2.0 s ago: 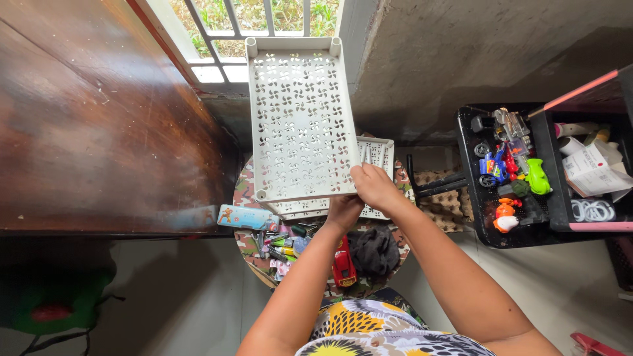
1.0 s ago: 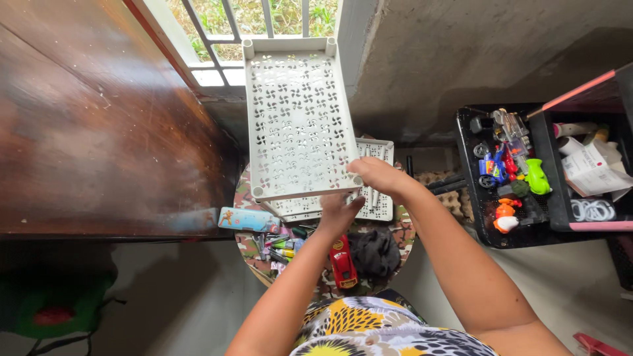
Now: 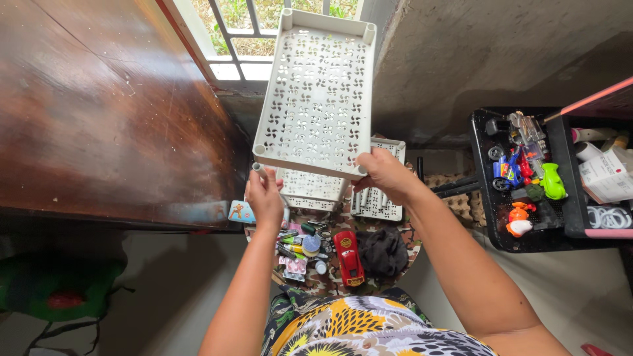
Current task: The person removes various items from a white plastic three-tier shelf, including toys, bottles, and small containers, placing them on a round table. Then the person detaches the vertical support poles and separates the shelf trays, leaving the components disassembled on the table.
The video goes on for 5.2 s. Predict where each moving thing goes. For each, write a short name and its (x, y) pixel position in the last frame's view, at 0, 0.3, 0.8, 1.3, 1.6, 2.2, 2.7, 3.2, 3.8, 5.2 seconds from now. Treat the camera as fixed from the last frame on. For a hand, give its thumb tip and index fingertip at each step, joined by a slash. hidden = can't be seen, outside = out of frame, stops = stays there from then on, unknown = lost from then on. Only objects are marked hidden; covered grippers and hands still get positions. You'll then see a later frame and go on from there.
white perforated plastic tray: (316, 96) (314, 97) (302, 96) (298, 92) (301, 95) (305, 111) (298, 116) (289, 111) (292, 125) (316, 94)
white plastic tiered shelf: (315, 176) (303, 170) (289, 169) (290, 159) (300, 158) (305, 158) (301, 162) (300, 166) (300, 175) (304, 161)
left hand: (271, 170)/(271, 172) (256, 156)/(255, 157) (278, 181)/(284, 169) (274, 162)/(275, 146) (242, 155)/(256, 143) (239, 186)/(247, 183) (322, 172)/(317, 160) (300, 167)/(292, 154) (373, 180)/(379, 168) (344, 174)/(343, 157)
right hand: (356, 159)/(345, 164) (339, 165)/(325, 166) (323, 154)/(316, 168) (341, 108)/(336, 113) (325, 127)/(324, 129) (392, 122)/(387, 135) (389, 105)/(377, 111) (377, 145)/(371, 147) (375, 150)/(367, 157) (400, 144)/(389, 160)

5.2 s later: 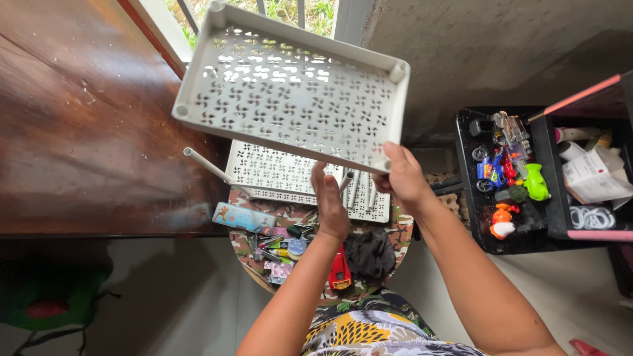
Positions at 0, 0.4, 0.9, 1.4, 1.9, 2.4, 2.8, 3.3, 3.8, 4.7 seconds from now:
white perforated plastic tray: (295, 91) (406, 113) (419, 171) (387, 178) (374, 176) stops
white plastic support pole: (346, 182) (346, 182) (346, 182) (346, 182) (346, 182) (346, 182) (351, 187) (375, 177) (361, 175) (203, 190)
left hand: (326, 176)/(327, 157) (428, 214)/(397, 190) (410, 226)/(392, 203) (370, 213)/(360, 206) (364, 216)/(355, 210) (351, 219)/(345, 213) (342, 213)/(334, 189) (334, 215)/(337, 187) (308, 209)/(294, 194) (226, 180)/(220, 172)
right hand: (385, 142)/(374, 159) (433, 207)/(410, 202) (430, 234)/(420, 237) (390, 221)/(382, 219) (370, 215)/(365, 213) (369, 206)/(372, 196) (340, 189)/(349, 183) (352, 162)/(356, 183) (342, 160)/(342, 183) (189, 176)/(196, 171)

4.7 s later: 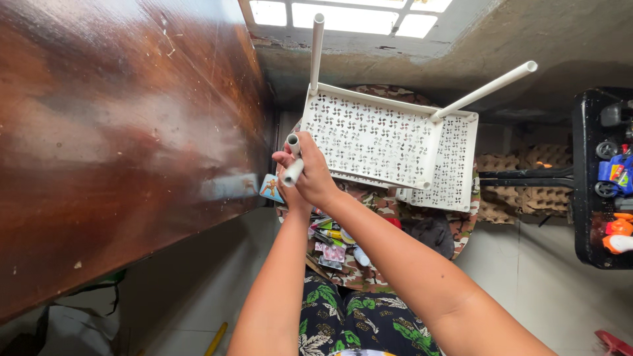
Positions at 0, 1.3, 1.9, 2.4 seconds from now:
white plastic support pole: (294, 173) (538, 175) (551, 199) (483, 192)
white plastic support pole: (294, 145) (503, 180) (529, 204) (469, 189)
left hand: (307, 158)/(301, 146) (465, 217)/(462, 222) (489, 209)/(482, 212) (463, 195)/(460, 195)
right hand: (281, 153)/(288, 148) (507, 158)/(499, 178) (528, 207)/(522, 209) (471, 203)/(471, 199)

